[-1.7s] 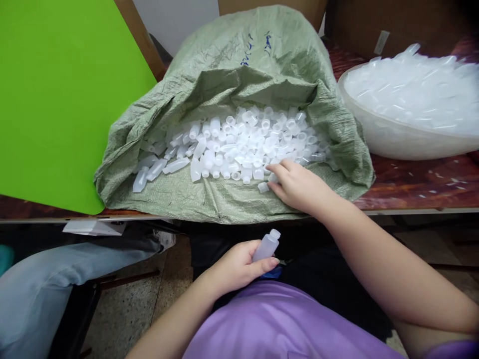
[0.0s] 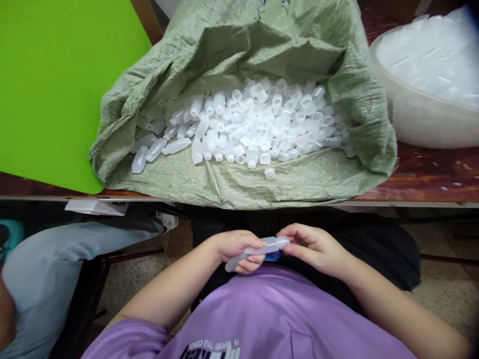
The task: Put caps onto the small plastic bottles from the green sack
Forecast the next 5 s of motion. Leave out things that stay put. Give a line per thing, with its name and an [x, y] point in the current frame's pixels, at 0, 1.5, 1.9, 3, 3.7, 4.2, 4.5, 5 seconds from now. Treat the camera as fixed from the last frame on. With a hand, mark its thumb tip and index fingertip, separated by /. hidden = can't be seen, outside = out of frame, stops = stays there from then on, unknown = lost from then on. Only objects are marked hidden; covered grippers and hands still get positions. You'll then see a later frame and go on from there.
small translucent plastic bottles: [254, 251] [248, 237] [260, 225] [261, 233] [264, 235] [261, 240] [265, 231] hidden
small translucent plastic cap: [270, 174] [270, 174] [277, 181] [277, 234] [276, 237] [272, 241] [273, 229] hidden
left hand: [265, 245]/[250, 260] [263, 224]/[262, 221] [255, 215]/[259, 210] [264, 230]/[266, 229] [268, 225]/[265, 240] [262, 228]/[259, 248] [264, 223]/[266, 235] [244, 237]/[250, 238]
right hand: [283, 245]/[278, 246] [296, 201]/[288, 194] [271, 194]/[266, 177] [278, 240]/[274, 235] [277, 239]/[274, 238] [270, 240]/[271, 245] [273, 223]/[270, 229] [302, 181]/[304, 165]

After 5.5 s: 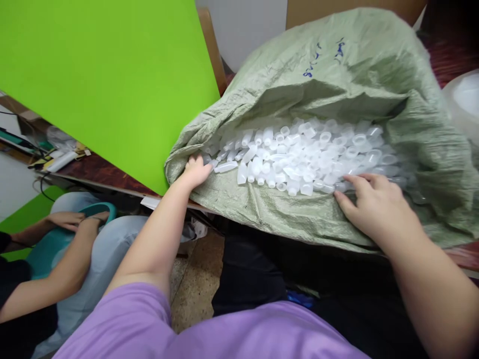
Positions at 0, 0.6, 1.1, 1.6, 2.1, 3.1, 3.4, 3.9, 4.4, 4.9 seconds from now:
handful of small translucent plastic bottles: [209, 162] [213, 168] [210, 174] [269, 235] [289, 268] [294, 269] [292, 263] [289, 261] [295, 270] [292, 261]
small translucent plastic cap: hidden [356, 190] [368, 207] [311, 257] [312, 284] [327, 288] [325, 279] [320, 274] [329, 294] [329, 269]
left hand: [213, 163]/[201, 156] [213, 175]/[210, 162] [214, 183]/[207, 171] [283, 247]/[289, 223] [298, 251]/[303, 251] [301, 254]/[299, 252] [299, 253]/[295, 246] [298, 255]/[296, 251] [303, 260]/[300, 261] [299, 247]/[301, 245]
right hand: [339, 194]/[348, 179] [349, 194]/[354, 182] [359, 214]/[365, 194] [308, 265]/[309, 250] [321, 301]/[312, 289] [335, 283]/[325, 292] [332, 284]/[316, 277] [324, 282]/[320, 278] [322, 296]/[333, 311] [331, 272]/[325, 279]

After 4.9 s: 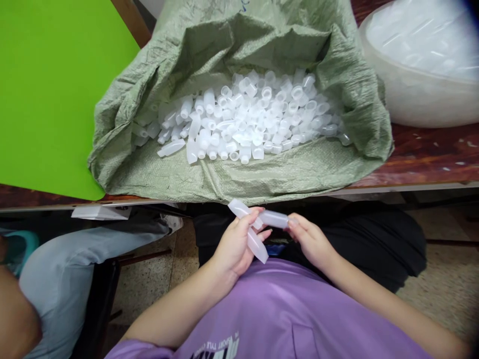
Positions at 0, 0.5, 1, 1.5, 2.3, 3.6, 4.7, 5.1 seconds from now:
handful of small translucent plastic bottles: [253, 226] [258, 229] [268, 231] [269, 240] [251, 233] [253, 234] [255, 231] [260, 257]
small translucent plastic cap: hidden hidden hidden hidden [280, 149] [279, 225] [274, 211] hidden
left hand: [257, 211]/[259, 209] [275, 231]/[267, 212] [280, 242]/[277, 230] [269, 242]/[278, 229] [260, 230]/[260, 226] [263, 218]/[267, 230] [263, 207]/[266, 216] [279, 249]/[278, 244]
right hand: [287, 224]/[284, 231] [271, 236]/[273, 237] [272, 243]/[273, 241] [398, 186]/[390, 218] [276, 157]/[282, 147] [277, 230]/[274, 223] [275, 223]/[279, 214] [298, 161]/[296, 156]

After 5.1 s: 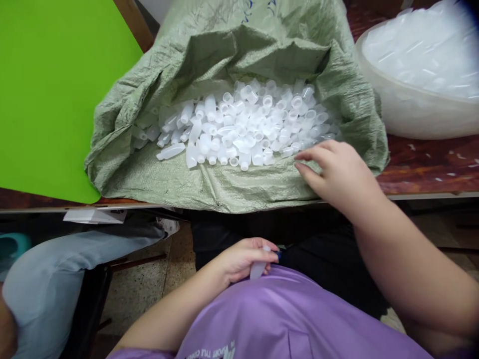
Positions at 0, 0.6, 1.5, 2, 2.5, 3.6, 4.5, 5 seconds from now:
handful of small translucent plastic bottles: [259, 265] [259, 242] [267, 258] [270, 262] [269, 262] hidden hidden hidden
small translucent plastic cap: [299, 160] [287, 233] [278, 255] [280, 260] [277, 261] hidden hidden hidden
small translucent plastic cap: hidden hidden hidden hidden hidden [270, 162] [279, 173] [280, 173]
left hand: [279, 258]/[277, 252] [272, 254]/[266, 243] [282, 279]/[267, 269] [280, 278]/[266, 274] [281, 278]/[270, 273] [244, 241]/[265, 237] [184, 135]/[181, 124] [181, 143]/[178, 133]
right hand: [299, 169]/[296, 164] [288, 241]/[282, 231] [278, 252]/[274, 255] [276, 245]/[275, 259] [273, 250]/[285, 263] [267, 163]/[266, 157] [275, 178]/[276, 172] [276, 177]/[277, 172]

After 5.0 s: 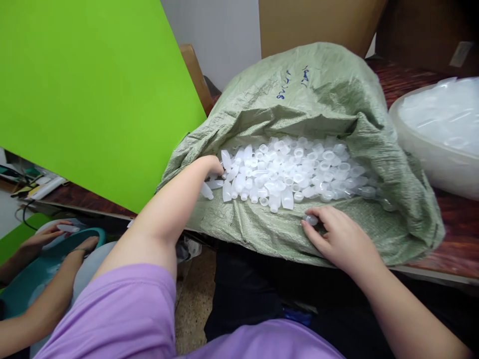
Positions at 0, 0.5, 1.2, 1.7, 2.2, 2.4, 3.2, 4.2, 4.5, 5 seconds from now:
handful of small translucent plastic bottles: hidden hidden [207, 161] [262, 231] [275, 260] [274, 273] [276, 279] [286, 265] stops
small translucent plastic cap: [311, 219] [311, 220] [319, 214] [291, 255] [305, 268] [299, 287] [304, 288] [301, 277] [299, 270] hidden
left hand: [222, 177]/[221, 168] [222, 178]/[220, 169] [215, 155]/[214, 147] [270, 218]/[256, 204] [299, 280]/[287, 255] [294, 296]/[288, 272] [294, 290]/[290, 279] [296, 279]/[294, 276] [298, 277]/[298, 272] [301, 273]/[295, 264]
right hand: [306, 223]/[308, 218] [305, 224]/[308, 218] [312, 223]/[311, 209] [301, 274]/[288, 267] [322, 282]/[307, 274] [327, 321]/[302, 308] [301, 299]/[298, 286] [303, 277]/[303, 280] [304, 274]/[302, 270] [328, 199]/[335, 190]

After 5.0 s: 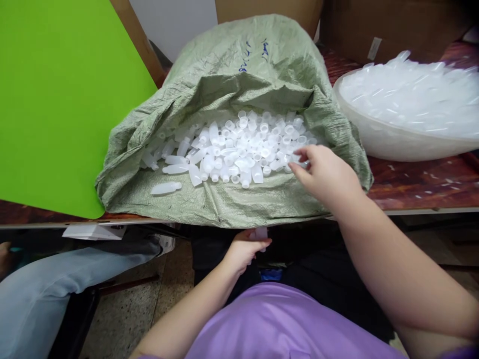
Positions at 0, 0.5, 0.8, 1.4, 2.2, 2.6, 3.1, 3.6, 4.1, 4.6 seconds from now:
handful of small translucent plastic bottles: [259, 234] [260, 251] [255, 247] [259, 254] [257, 252] [257, 256] [257, 255] [256, 253] [256, 260] [259, 254]
small translucent plastic cap: hidden hidden [283, 172] [278, 225] [279, 248] [273, 250] [274, 249] [274, 244] [271, 250] [276, 246]
left hand: [273, 238]/[267, 233] [274, 247]/[265, 240] [267, 239]/[260, 237] [267, 240]/[264, 250] [261, 235]/[260, 231] [264, 236]/[259, 239] [261, 232]/[254, 239] [259, 229]/[255, 235] [261, 238]/[262, 247] [263, 230]/[260, 234]
right hand: [291, 168]/[295, 160] [283, 170]/[287, 164] [277, 176]/[284, 166] [278, 232]/[266, 222] [285, 258]/[275, 246] [291, 265]/[274, 263] [275, 242]/[274, 253] [272, 251]/[269, 247] [283, 257]/[268, 250] [279, 245]/[274, 252]

